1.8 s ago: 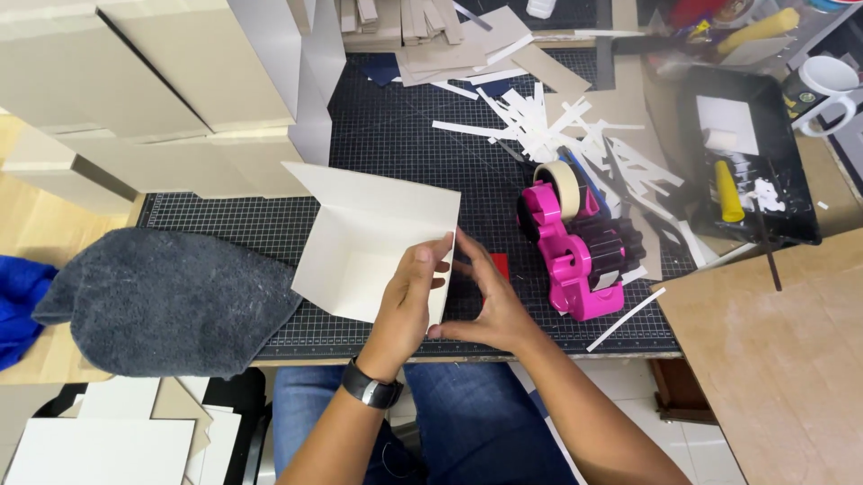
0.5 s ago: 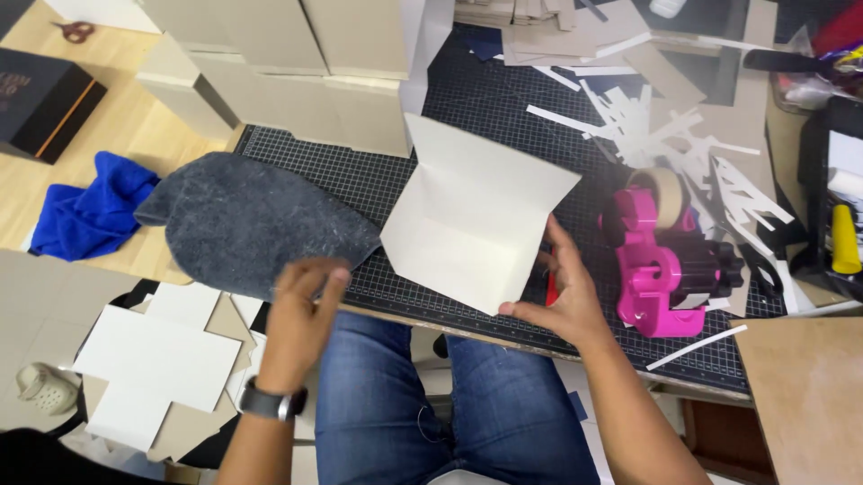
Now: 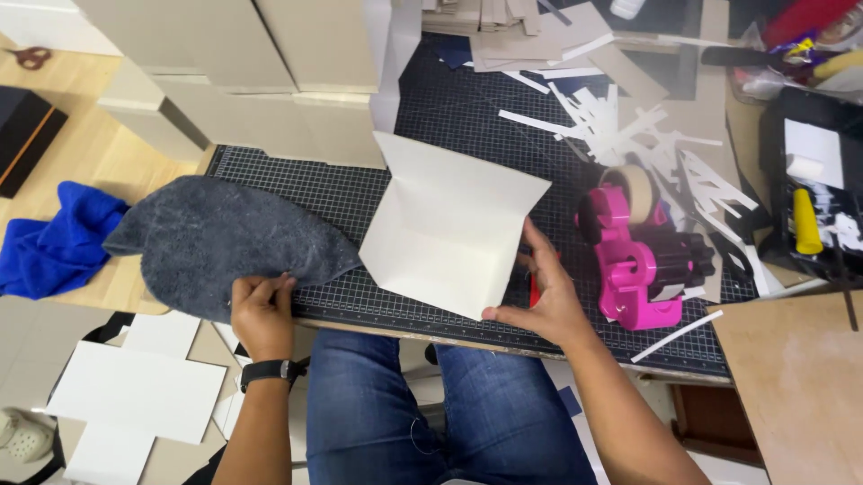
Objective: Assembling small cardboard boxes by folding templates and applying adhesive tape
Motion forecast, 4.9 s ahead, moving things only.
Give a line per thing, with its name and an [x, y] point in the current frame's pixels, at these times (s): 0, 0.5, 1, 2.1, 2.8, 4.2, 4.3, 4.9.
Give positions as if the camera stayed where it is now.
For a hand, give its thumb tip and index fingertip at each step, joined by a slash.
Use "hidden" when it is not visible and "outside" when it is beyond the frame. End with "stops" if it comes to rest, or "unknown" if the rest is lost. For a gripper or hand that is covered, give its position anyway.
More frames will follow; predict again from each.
left hand: [291, 280]/[285, 279] [383, 212]/[346, 158] [482, 225]/[533, 189] [471, 279]/[519, 238] [473, 279]/[519, 238] [504, 310]/[520, 242] stops
right hand: [486, 317]/[529, 221] [488, 314]/[534, 217] [491, 316]/[534, 229] [491, 316]/[527, 243] [490, 317]/[524, 247] stops

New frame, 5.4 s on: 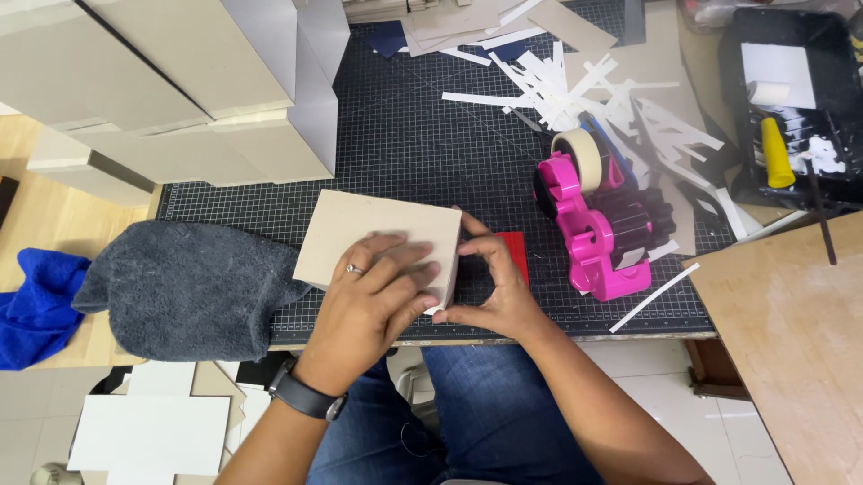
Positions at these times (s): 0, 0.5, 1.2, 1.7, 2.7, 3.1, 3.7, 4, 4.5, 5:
piece of masking tape: hidden hidden hidden hidden [624, 217] [624, 222] [480, 282] [456, 282] [451, 283] [449, 286]
left hand: [434, 299]/[437, 272] [437, 291]/[444, 273] [449, 319]/[446, 269] [454, 307]/[443, 270] [425, 288]/[435, 262] [423, 286]/[434, 267] [423, 283]/[434, 268] [425, 281]/[435, 268] [435, 283]/[433, 267] [446, 265]/[431, 265]
right hand: [437, 319]/[461, 252] [438, 319]/[464, 256] [441, 317]/[463, 256] [447, 332]/[466, 252] [635, 184]/[637, 191] [631, 206]/[648, 223] [511, 286]/[499, 280] [480, 285]/[467, 279] [472, 287]/[460, 281] [470, 285]/[462, 284]

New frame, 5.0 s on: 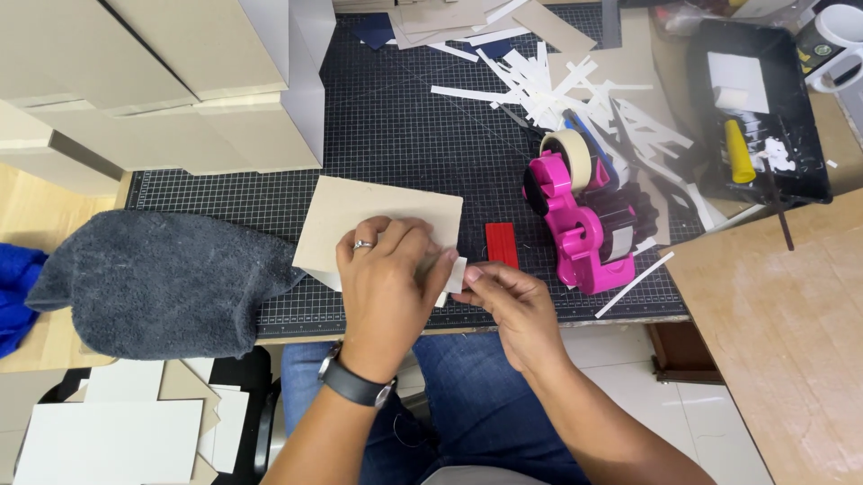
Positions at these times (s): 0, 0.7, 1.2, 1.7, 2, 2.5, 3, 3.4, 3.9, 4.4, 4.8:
piece of masking tape: hidden hidden hidden hidden hidden hidden hidden hidden [608, 211] [582, 199] [463, 222]
left hand: [450, 255]/[435, 254] [439, 295]/[449, 260] [450, 299]/[453, 264] [447, 297]/[452, 265] [455, 314]/[453, 264] [449, 283]/[455, 257] [432, 233]/[455, 212] [431, 234]/[454, 212] [432, 230]/[451, 214] stops
right hand: [469, 275]/[461, 275] [454, 276]/[458, 288] [457, 266]/[466, 275] [449, 278]/[466, 271] [449, 279]/[469, 257] [487, 242]/[495, 250] [661, 183]/[631, 187] [631, 173]/[620, 188] [627, 190]/[639, 195] [587, 207]/[592, 199] [480, 231]/[472, 225]

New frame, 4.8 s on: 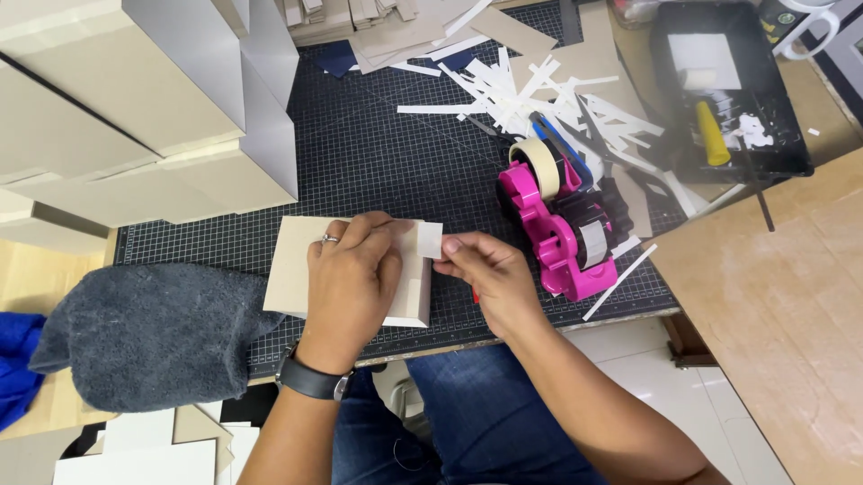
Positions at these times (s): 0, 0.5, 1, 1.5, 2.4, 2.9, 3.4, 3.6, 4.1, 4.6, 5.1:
piece of masking tape: [593, 242] [593, 242] [593, 242] [593, 242] [593, 242] [593, 242] [594, 240] [516, 253] [425, 268] stops
left hand: [391, 249]/[408, 233] [409, 238]/[408, 233] [418, 223]/[406, 226] [412, 251]/[417, 242] [431, 276]/[415, 242] [409, 278]/[420, 261] [385, 280]/[400, 259] [384, 270]/[400, 257] [393, 267]/[399, 260] [408, 279]/[403, 257] [415, 259]/[396, 258]
right hand: [447, 246]/[441, 241] [440, 243]/[431, 238] [440, 241]/[433, 238] [427, 239]/[426, 243] [430, 224]/[431, 225] [524, 263]/[530, 260] [607, 231]/[614, 229] [537, 258]/[533, 250] [442, 272]/[436, 265] [438, 270]/[431, 263] [432, 267]/[433, 272]

